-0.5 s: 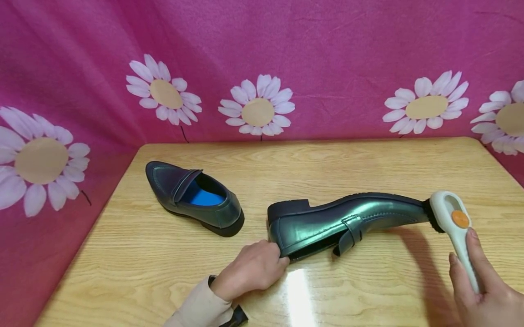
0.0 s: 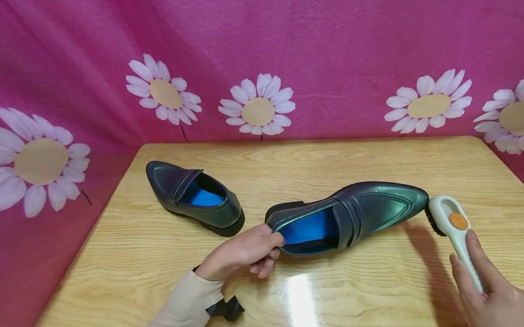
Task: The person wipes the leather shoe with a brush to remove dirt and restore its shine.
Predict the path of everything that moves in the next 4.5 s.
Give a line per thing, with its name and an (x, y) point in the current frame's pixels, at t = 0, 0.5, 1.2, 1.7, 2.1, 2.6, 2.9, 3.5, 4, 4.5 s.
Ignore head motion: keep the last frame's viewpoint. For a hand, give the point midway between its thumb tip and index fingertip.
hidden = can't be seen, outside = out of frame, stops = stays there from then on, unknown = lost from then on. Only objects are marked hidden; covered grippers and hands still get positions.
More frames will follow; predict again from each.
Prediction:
dark green leather loafer: (346, 218) (338, 224) (320, 208) (319, 209) (288, 181) (236, 158) (226, 162) (216, 165) stops
white shoe brush with orange button: (459, 236) (439, 232) (426, 233) (416, 235) (411, 237) (406, 239) (403, 240) (401, 237) (421, 227) (411, 226)
left hand: (277, 248) (286, 246) (305, 264) (304, 252) (297, 221) (274, 175) (267, 168) (263, 176) (265, 170) (266, 168)
right hand: (460, 239) (446, 234) (430, 237) (422, 239) (417, 241) (413, 243) (411, 243) (407, 239) (424, 234) (415, 231)

